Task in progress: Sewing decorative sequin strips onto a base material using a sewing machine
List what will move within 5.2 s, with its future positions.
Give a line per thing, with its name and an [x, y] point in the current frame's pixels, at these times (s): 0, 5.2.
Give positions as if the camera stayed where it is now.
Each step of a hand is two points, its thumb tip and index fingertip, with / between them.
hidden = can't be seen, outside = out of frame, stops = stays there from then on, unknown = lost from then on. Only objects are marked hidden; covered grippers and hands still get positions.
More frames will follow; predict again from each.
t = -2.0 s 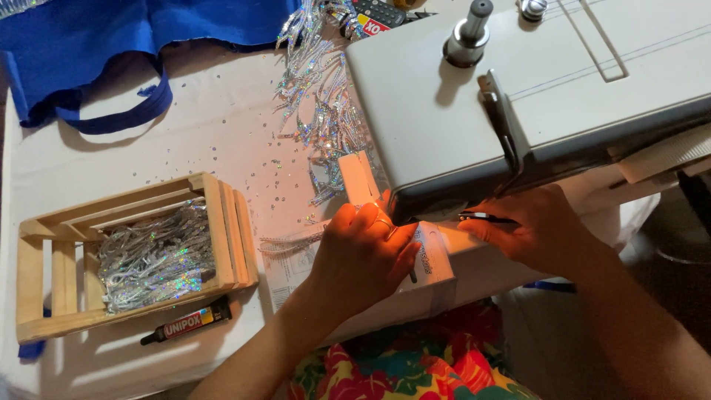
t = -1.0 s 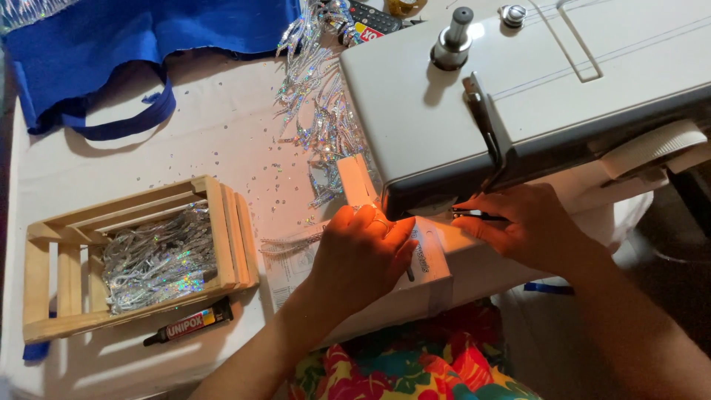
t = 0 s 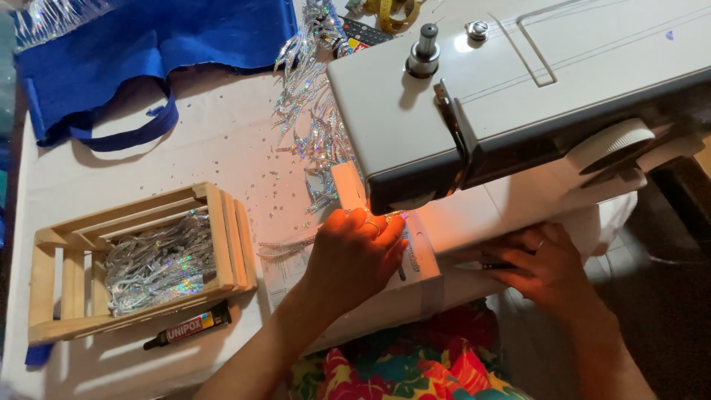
left hand: [401, 240]/[391, 233] [95, 265]/[102, 251]
right hand: [492, 272]/[494, 250] [484, 305]/[473, 300]

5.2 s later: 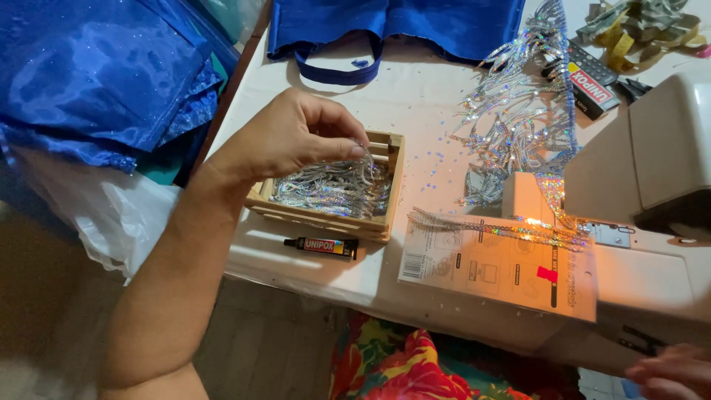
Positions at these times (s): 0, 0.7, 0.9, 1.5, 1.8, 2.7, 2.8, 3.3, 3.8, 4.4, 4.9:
silver sequin strip: [366, 167] [469, 310] [473, 309] [467, 314] [466, 304] [512, 327] [531, 329] [595, 294] [589, 260] stops
left hand: [364, 155]/[370, 148] [466, 289]/[477, 287] [466, 288]/[476, 287] [465, 298]/[461, 296] [461, 279]/[459, 284] [502, 337]/[516, 310] [526, 330]/[533, 326] [558, 286]/[565, 287] [570, 267]/[557, 267] [555, 240]/[542, 262] [540, 244]/[541, 262]
right hand: [623, 374]/[606, 363] [481, 330]/[463, 328] [482, 333]/[469, 330] [478, 356]/[469, 311] [480, 353]/[468, 327] [527, 339]/[531, 331] [543, 350]/[543, 332] [621, 313]/[616, 302] [614, 278]/[620, 277] [594, 273]/[573, 230] [596, 270]/[569, 231]

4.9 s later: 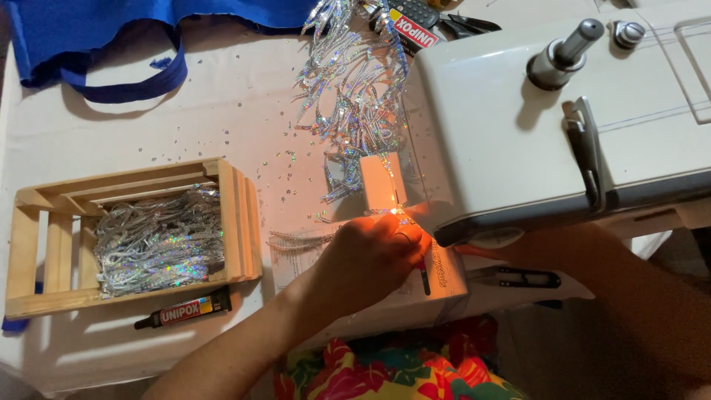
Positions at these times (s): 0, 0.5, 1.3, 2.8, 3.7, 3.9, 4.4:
silver sequin strip: [438, 244] [438, 271] [348, 308] [443, 260] [446, 263] [448, 264] [437, 235]
left hand: [394, 239]/[400, 260] [423, 290]/[404, 305] [332, 330]/[318, 282] [430, 269]/[438, 266] [441, 271]/[435, 271] [439, 267]/[437, 268] [415, 250]/[418, 251]
right hand: [450, 249]/[419, 213] [471, 276]/[464, 261] [392, 333]/[380, 321] [446, 270]/[442, 258] [456, 268]/[453, 255] [457, 262]/[458, 256] [453, 223]/[484, 234]

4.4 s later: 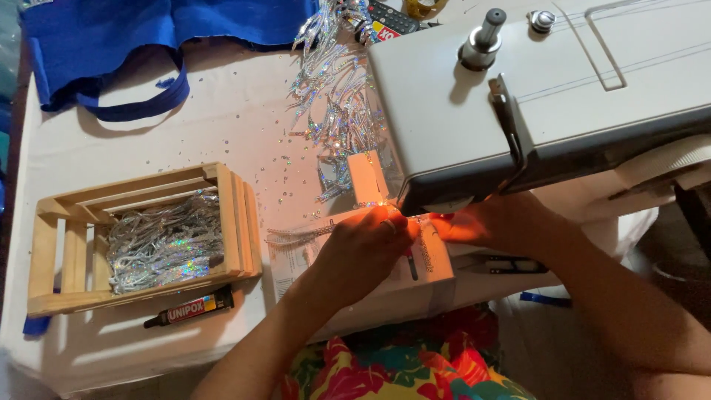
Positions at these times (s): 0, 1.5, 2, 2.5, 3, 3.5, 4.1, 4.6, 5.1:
silver sequin strip: [420, 220] [415, 219] [413, 218] [370, 226] [365, 228] [340, 235] stops
left hand: [400, 237]/[403, 236] [399, 235]/[404, 231] [400, 236]/[403, 228] [336, 229]/[335, 224] [314, 260]/[320, 216] [439, 274]/[415, 229] [439, 273]/[416, 223] [443, 278]/[420, 224] [446, 289]/[413, 234]
right hand: [434, 208]/[463, 217] [439, 228]/[434, 219] [443, 234]/[455, 229] [440, 241]/[462, 227] [449, 239]/[425, 213] [441, 239]/[445, 221] [449, 240]/[447, 225] [460, 233]/[457, 226] [451, 239]/[454, 227]

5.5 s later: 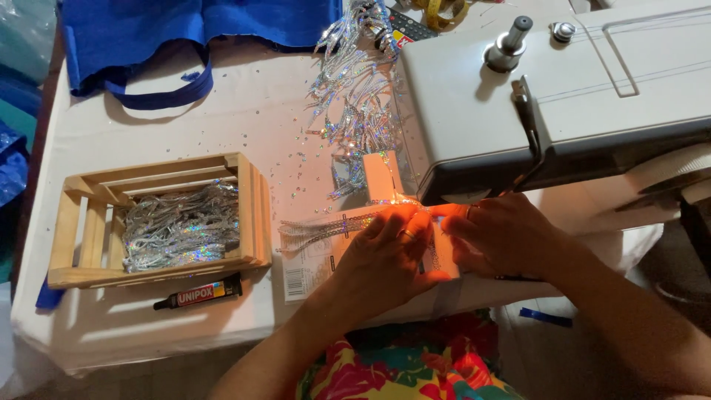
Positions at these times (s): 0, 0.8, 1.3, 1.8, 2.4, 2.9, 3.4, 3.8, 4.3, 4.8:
left hand: [454, 286]/[423, 231] [456, 279]/[428, 226] [456, 280]/[428, 225] [458, 282]/[428, 225] [453, 282]/[426, 230] [450, 283]/[418, 251] [450, 285]/[417, 254] [451, 286]/[418, 253] [455, 281]/[419, 245] [451, 293]/[424, 247]
right hand: [454, 238]/[467, 237] [485, 222]/[475, 197] [460, 238]/[455, 226] [460, 236]/[457, 226] [465, 241]/[462, 238] [463, 236]/[455, 232] [478, 233]/[470, 230] [472, 245]/[470, 244] [504, 233]/[533, 251] [488, 261]/[505, 262]

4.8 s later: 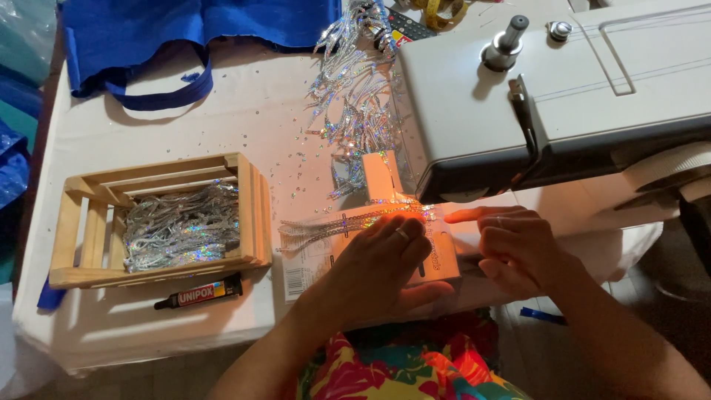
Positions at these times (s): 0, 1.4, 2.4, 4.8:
left hand: [449, 292]/[422, 246] [351, 316]/[362, 306] [236, 219]/[236, 220] [229, 219]/[233, 216]

